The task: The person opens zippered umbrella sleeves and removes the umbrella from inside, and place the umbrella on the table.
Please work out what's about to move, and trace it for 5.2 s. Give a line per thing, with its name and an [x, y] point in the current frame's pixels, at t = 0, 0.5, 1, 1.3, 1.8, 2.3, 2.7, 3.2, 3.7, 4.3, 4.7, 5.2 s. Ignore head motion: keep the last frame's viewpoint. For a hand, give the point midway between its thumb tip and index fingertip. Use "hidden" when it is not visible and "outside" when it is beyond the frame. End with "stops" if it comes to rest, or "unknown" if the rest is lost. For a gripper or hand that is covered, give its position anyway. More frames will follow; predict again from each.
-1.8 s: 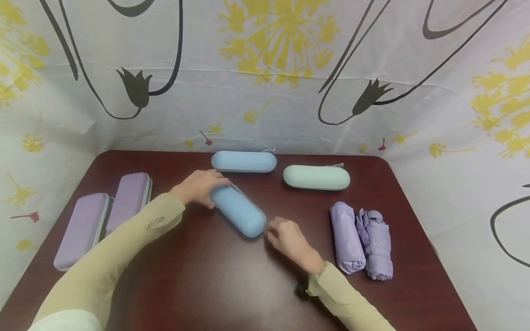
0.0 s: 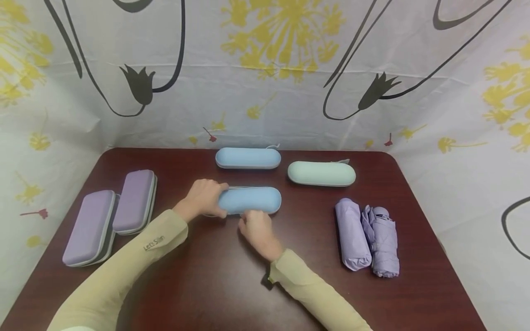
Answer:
light blue zippered umbrella case: [249, 200] [249, 200] [246, 203] [247, 206] [246, 212] [242, 214] [241, 214] [239, 213] stops
left hand: [232, 201] [230, 201] [227, 203] [228, 200] [237, 191] [247, 187] [240, 190] [239, 206] [234, 208] stops
right hand: [250, 223] [242, 222] [271, 189] [270, 197] [265, 216] [256, 225] [260, 212] [258, 211] [259, 213] [266, 213] [254, 197] [253, 198]

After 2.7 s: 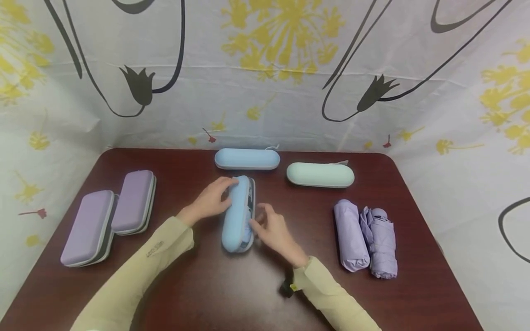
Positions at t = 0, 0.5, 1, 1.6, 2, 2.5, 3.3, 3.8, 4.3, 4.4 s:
light blue zippered umbrella case: [239, 214] [238, 214] [235, 214] [234, 213] [234, 213] [234, 212] [236, 213] [234, 214] [210, 207] [201, 205]
folded light blue umbrella: hidden [246, 214] [246, 214] [246, 214] [247, 215] [249, 215] [252, 215] [253, 213] [300, 214] [322, 217]
left hand: [239, 191] [238, 206] [233, 209] [227, 210] [227, 210] [229, 210] [233, 209] [233, 211] [204, 205] [194, 202]
right hand: [258, 213] [257, 212] [258, 214] [265, 214] [253, 197] [251, 199] [252, 199] [263, 198] [310, 197] [332, 199]

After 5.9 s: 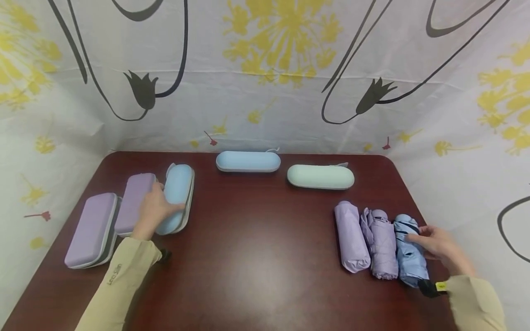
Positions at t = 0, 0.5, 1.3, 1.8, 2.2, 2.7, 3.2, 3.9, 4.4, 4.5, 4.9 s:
light blue zippered umbrella case: [248, 162] [248, 162] [248, 162] [249, 163] [248, 161] [248, 164] [245, 173] [246, 198] [250, 201] stops
left hand: [177, 197] [179, 190] [220, 167] [222, 159] [224, 159] [224, 161] [220, 169] [218, 192] [232, 196] [237, 198] [233, 200]
right hand: [417, 235] [399, 216] [292, 182] [279, 161] [278, 159] [279, 160] [275, 170] [278, 197] [283, 193] [280, 191] [276, 191]

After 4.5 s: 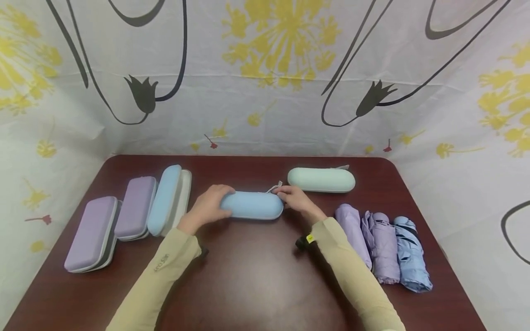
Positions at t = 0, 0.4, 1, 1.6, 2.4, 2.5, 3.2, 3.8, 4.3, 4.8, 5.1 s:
left hand: [237, 201] [233, 203] [227, 204] [228, 202] [228, 205] [228, 207] [229, 210] [230, 214] [233, 222] [238, 224] [242, 228]
right hand: [280, 193] [276, 194] [277, 195] [290, 198] [286, 208] [281, 208] [269, 209] [269, 205] stops

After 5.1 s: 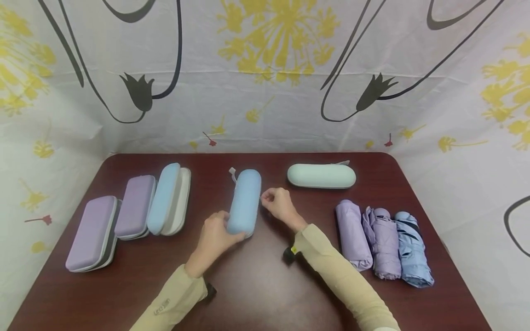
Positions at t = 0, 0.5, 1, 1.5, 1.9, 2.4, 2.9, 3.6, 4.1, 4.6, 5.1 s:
left hand: [242, 226] [248, 230] [229, 180] [247, 175] [246, 180] [241, 184] [238, 190] stops
right hand: [268, 200] [267, 201] [269, 200] [267, 199] [268, 199] [266, 198] [266, 198] [283, 209] [294, 219] stops

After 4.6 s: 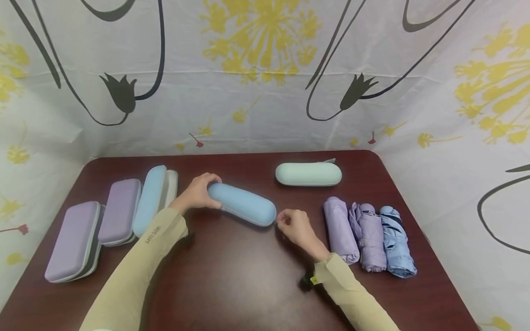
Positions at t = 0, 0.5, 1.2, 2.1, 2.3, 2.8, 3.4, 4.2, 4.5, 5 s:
right hand: [284, 221] [284, 222] [280, 224] [264, 218] [261, 217] [250, 219] [242, 219] [270, 194] [271, 203] [260, 223]

